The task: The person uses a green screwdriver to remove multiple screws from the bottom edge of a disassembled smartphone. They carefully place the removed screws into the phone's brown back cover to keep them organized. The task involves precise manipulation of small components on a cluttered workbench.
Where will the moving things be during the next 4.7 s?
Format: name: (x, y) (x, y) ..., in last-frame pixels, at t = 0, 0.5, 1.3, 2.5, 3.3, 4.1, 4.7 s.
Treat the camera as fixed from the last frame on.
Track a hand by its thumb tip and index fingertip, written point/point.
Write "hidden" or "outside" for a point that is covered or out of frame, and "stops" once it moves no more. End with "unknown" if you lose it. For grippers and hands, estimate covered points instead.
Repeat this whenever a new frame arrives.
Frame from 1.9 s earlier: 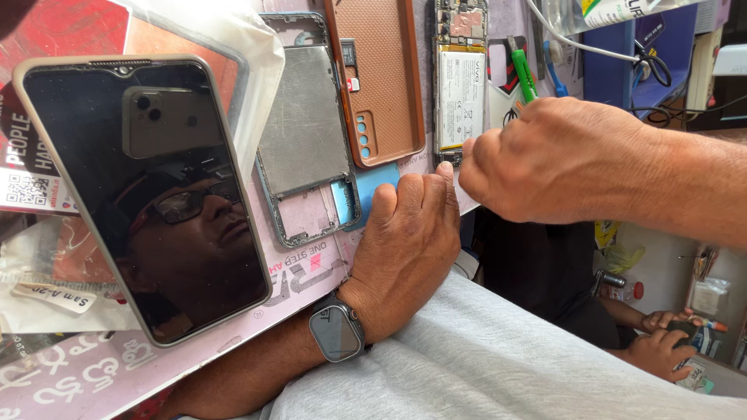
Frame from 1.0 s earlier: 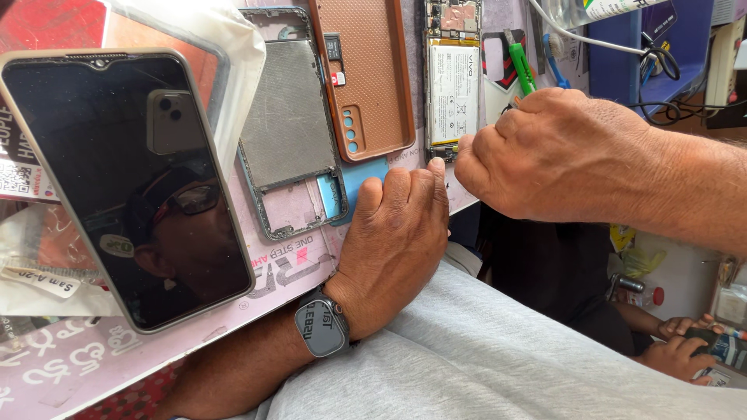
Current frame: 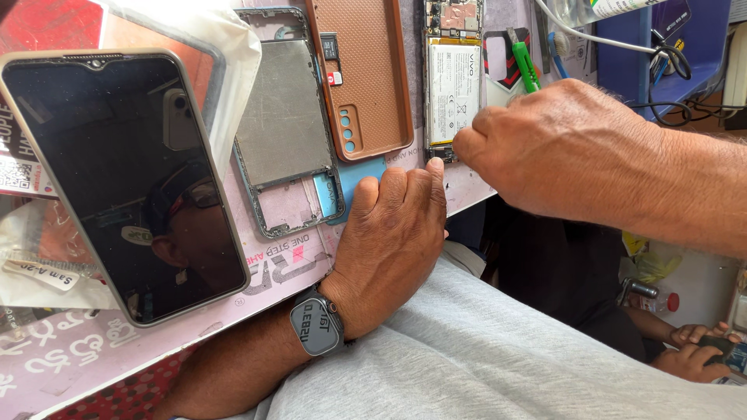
lime green screwdriver: hidden (478, 142) (465, 147) hidden hidden (494, 135) (519, 79)
left hand: (440, 229)/(435, 160) (438, 226)/(436, 161) (440, 232)/(437, 161) (442, 234)/(433, 157) (432, 214)/(431, 158) (433, 234)/(428, 159) (462, 253)/(449, 207)
right hand: (493, 168)/(488, 142) (479, 158)/(480, 138) (486, 168)/(478, 145) (497, 163)/(484, 143) (473, 158)/(506, 149) (497, 145)/(496, 136) (480, 107)/(456, 70)

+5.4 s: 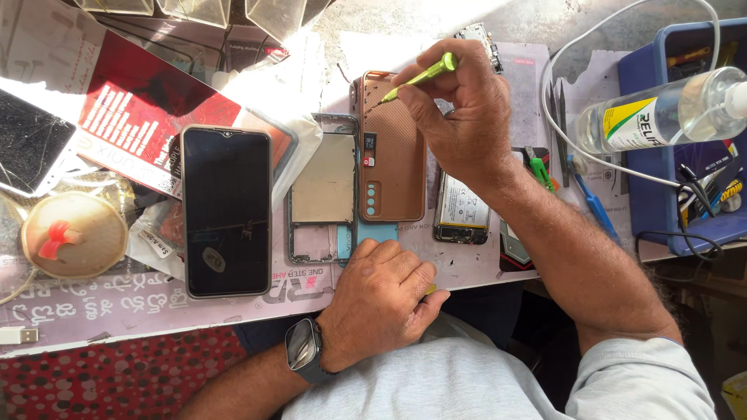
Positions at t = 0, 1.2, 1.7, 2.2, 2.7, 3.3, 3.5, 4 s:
lime green screwdriver: (420, 77) (489, 190) (513, 226) (504, 224) (508, 218) (531, 233) (535, 250) (531, 236)
left hand: (440, 299)/(428, 279) (423, 227)/(414, 228) (437, 235)/(422, 234) (438, 236)/(423, 235) (438, 229)/(422, 232) (435, 252)/(424, 217) (442, 270)/(445, 240) (443, 276)/(444, 230)
right hand: (405, 88)/(428, 69) (478, 195)/(503, 173) (503, 228)/(544, 199) (494, 225)/(534, 198) (494, 221)/(535, 192) (514, 235)/(559, 206) (521, 249)/(565, 228) (513, 235)/(555, 217)

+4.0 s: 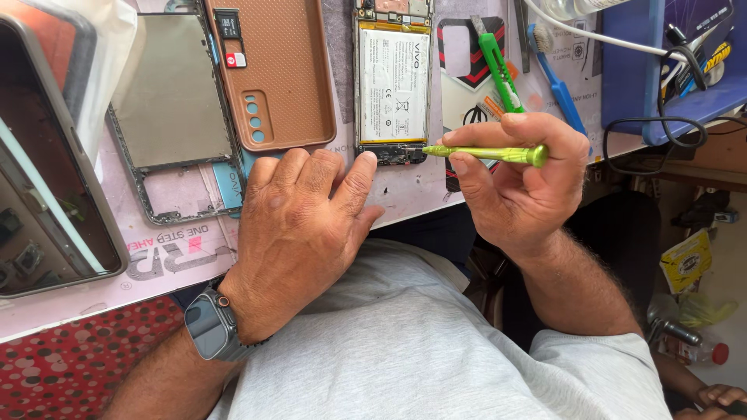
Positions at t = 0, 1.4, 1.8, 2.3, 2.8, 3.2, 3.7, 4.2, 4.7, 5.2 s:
lime green screwdriver: (484, 153) (476, 150) (475, 152) (471, 150) (463, 152) (462, 153) (435, 155) (435, 154) (437, 157) (443, 153)
right hand: (462, 154)/(516, 121) (456, 151)/(506, 120) (454, 153)/(504, 122) (446, 153)/(507, 110) (436, 155)/(494, 116) (437, 156)/(498, 111) (456, 162)/(476, 133) (452, 170)/(473, 133) (441, 169)/(461, 135) (440, 168)/(463, 129)

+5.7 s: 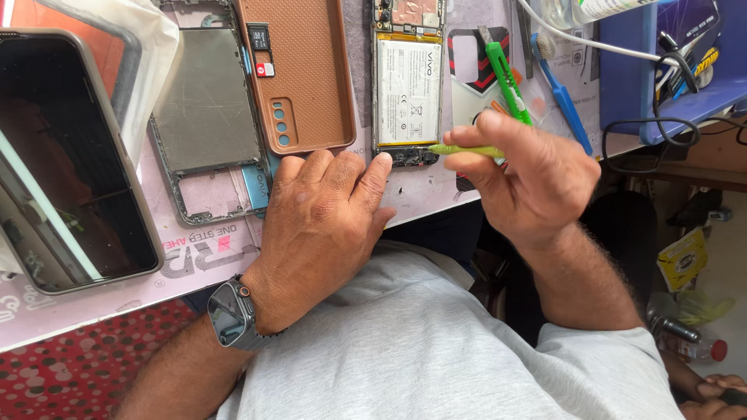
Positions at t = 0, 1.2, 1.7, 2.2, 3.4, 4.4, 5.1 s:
lime green screwdriver: (469, 150) (446, 153) (459, 152) (472, 151) outside outside (446, 68)
left hand: (391, 214)/(384, 157) (393, 215)/(388, 158) (414, 212)/(386, 170) (395, 208)/(393, 156) (389, 216)/(351, 237) (385, 215)/(351, 232) (355, 157)/(323, 122)
right hand: (450, 162)/(484, 114) (454, 156)/(479, 131) (420, 176)/(419, 147) (462, 155)/(475, 130) outside outside (437, 66)/outside

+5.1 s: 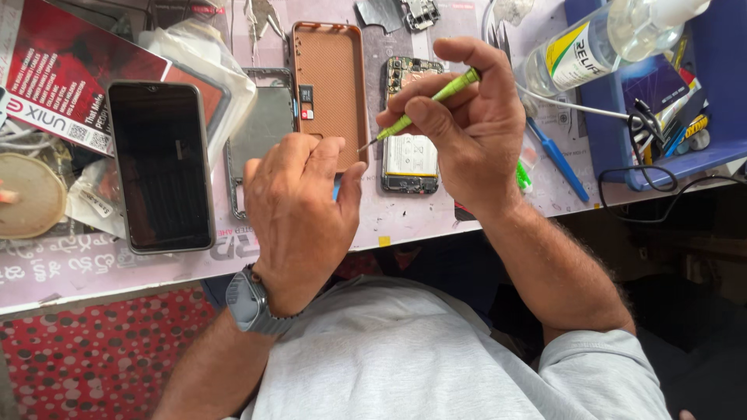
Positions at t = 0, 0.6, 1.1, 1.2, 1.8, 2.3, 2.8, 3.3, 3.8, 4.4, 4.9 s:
lime green screwdriver: (423, 108) (458, 138) (468, 146) (469, 147) (471, 152) (474, 169) (482, 172) (488, 178) (485, 181) (479, 181) (453, 185)
left hand: (363, 170)/(341, 144) (383, 174)/(376, 176) (397, 176)/(391, 176) (398, 177)/(390, 176) (404, 173)/(393, 175) (392, 202)/(386, 180) (409, 193)/(407, 181) (415, 196)/(408, 194) (418, 198)/(406, 203) (406, 205)/(395, 180) (388, 207)/(385, 182)
right hand: (415, 106)/(439, 58) (451, 141)/(482, 88) (458, 153)/(493, 97) (459, 154)/(493, 98) (460, 154)/(499, 107) (462, 172)/(493, 135) (472, 177)/(506, 136) (478, 183)/(514, 139) (475, 185)/(510, 144) (470, 183)/(501, 147) (431, 193)/(453, 159)

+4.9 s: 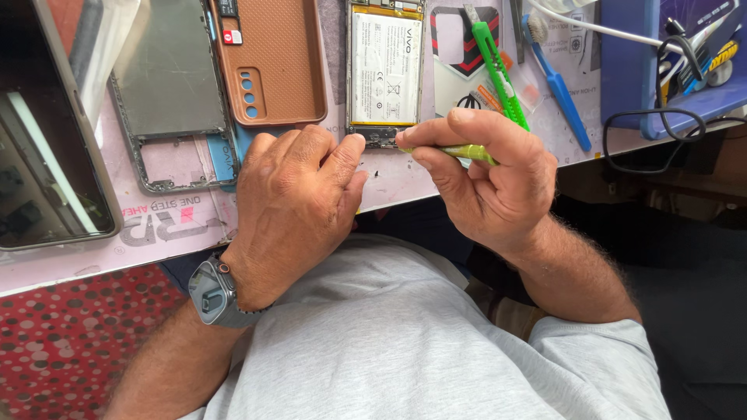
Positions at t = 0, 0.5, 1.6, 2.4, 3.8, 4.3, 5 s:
lime green screwdriver: (453, 150) (439, 144) (421, 143) (412, 151) (397, 139) (406, 145) hidden
left hand: (365, 174)/(361, 141) (363, 175)/(357, 138) (363, 179)/(357, 137) (362, 177)/(358, 137) (366, 177)/(356, 127) stops
right hand: (422, 160)/(455, 115) (410, 150)/(443, 108) (401, 167)/(434, 111) (400, 165)/(407, 130) (400, 162)/(403, 124) (396, 159)/(406, 122) (393, 154)/(398, 131)

